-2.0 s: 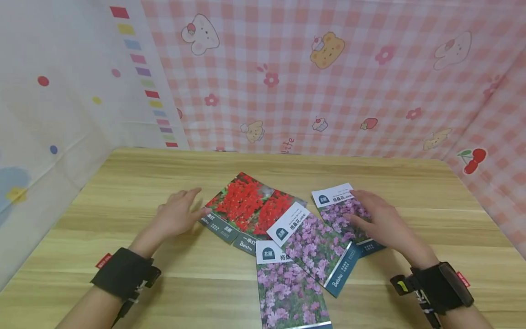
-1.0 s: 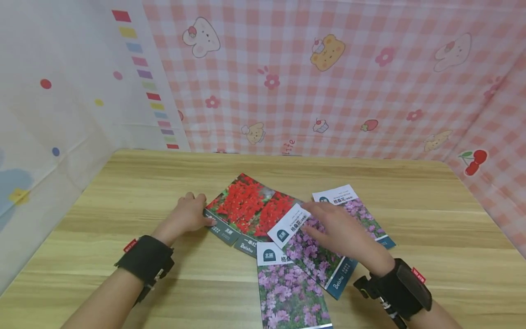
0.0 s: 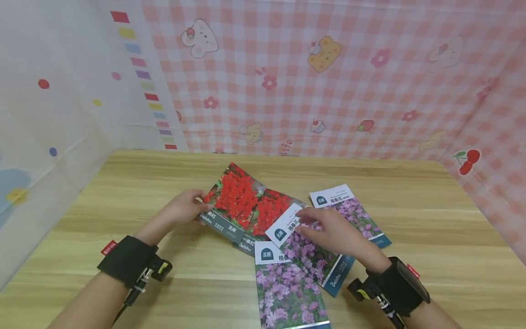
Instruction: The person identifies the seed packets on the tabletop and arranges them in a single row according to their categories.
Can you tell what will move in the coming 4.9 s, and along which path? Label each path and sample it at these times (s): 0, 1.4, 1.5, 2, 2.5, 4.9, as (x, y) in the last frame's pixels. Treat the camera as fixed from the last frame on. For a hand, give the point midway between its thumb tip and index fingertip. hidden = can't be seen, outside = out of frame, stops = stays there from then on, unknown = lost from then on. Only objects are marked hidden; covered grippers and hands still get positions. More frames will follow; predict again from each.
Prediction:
red flower seed packet: (233, 201) (275, 199) (275, 199) (275, 201) (242, 193) hidden
left hand: (214, 204) (252, 214) (252, 214) (249, 213) (220, 205) unknown
right hand: (295, 220) (296, 218) (297, 218) (297, 218) (299, 217) (285, 244)

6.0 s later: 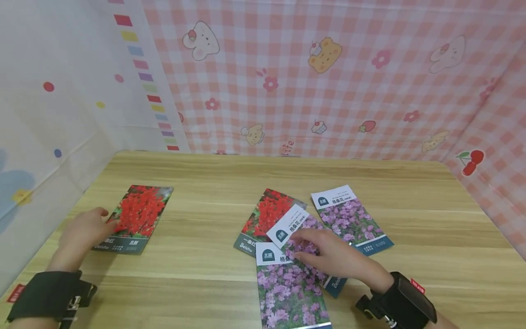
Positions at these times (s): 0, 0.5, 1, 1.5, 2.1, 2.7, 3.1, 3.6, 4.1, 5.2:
red flower seed packet: (267, 218) (267, 218) (267, 218) (267, 218) (267, 218) (265, 216) (266, 216) (266, 212) (262, 211) (243, 194)
left hand: (117, 217) (139, 207) (192, 209) (228, 223) (244, 229) (247, 228) (247, 226) (247, 225) (243, 218) (224, 202)
right hand: (290, 245) (289, 242) (281, 238) (275, 242) (277, 260) (279, 266) (280, 268) (281, 268) (282, 269) (286, 238)

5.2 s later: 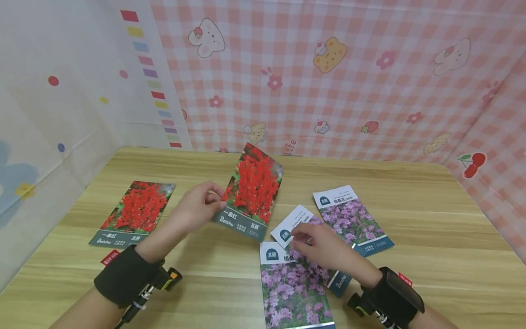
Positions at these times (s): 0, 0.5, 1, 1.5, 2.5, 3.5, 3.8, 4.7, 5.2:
red flower seed packet: (251, 191) (272, 201) (278, 202) (278, 205) (249, 203) (199, 213) (197, 218) (195, 216) (189, 217)
left hand: (227, 200) (244, 210) (249, 217) (248, 221) (224, 218) (174, 223) (170, 225) (221, 244) (214, 244)
right hand: (288, 236) (291, 222) (296, 225) (299, 229) (289, 231) (272, 249) (270, 253) (264, 265) (262, 268)

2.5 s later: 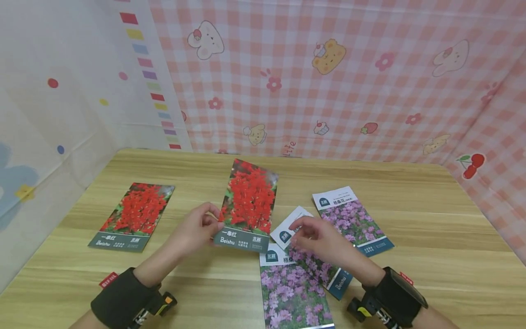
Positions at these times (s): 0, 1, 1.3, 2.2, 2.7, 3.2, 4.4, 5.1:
red flower seed packet: (248, 205) (199, 214) (197, 219) (195, 217) (189, 218) stops
left hand: (223, 219) (174, 224) (169, 227) (220, 245) (213, 246) (211, 245) (208, 241) (237, 247)
right hand: (289, 232) (271, 250) (269, 254) (263, 266) (261, 270) (261, 271) (267, 264) (279, 254)

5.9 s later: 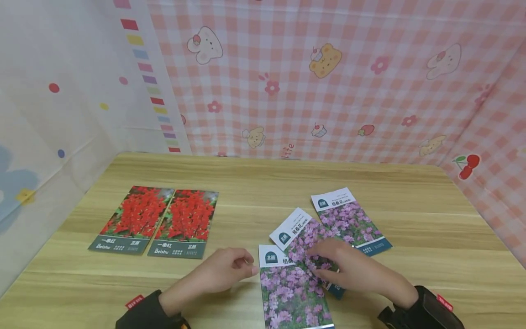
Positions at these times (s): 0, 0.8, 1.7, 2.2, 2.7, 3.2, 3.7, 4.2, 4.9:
purple flower seed packet: (293, 292) (293, 292) (293, 289) (282, 285) (263, 277) (252, 273) (249, 264) (256, 257) (265, 246)
left hand: (257, 263) (263, 266) (270, 263) (260, 257) (245, 248) (236, 242) (230, 238) (233, 235) (237, 229)
right hand: (307, 259) (316, 288) (316, 290) (316, 290) (319, 290) (319, 290) (309, 274) (298, 252) (294, 260)

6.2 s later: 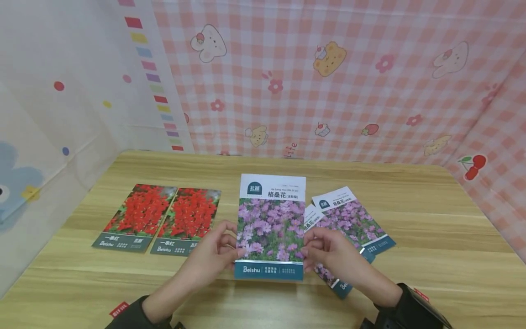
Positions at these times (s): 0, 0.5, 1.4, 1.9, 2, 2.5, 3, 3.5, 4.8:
purple flower seed packet: (270, 227) (261, 221) (249, 226) (247, 230) (247, 229) (248, 229) (248, 229) (245, 227) (239, 224)
left hand: (244, 238) (236, 234) (225, 229) (224, 231) (225, 231) (228, 231) (246, 266) (245, 278) (237, 272)
right hand: (298, 247) (291, 237) (276, 243) (274, 247) (274, 247) (273, 249) (265, 272) (263, 276) unknown

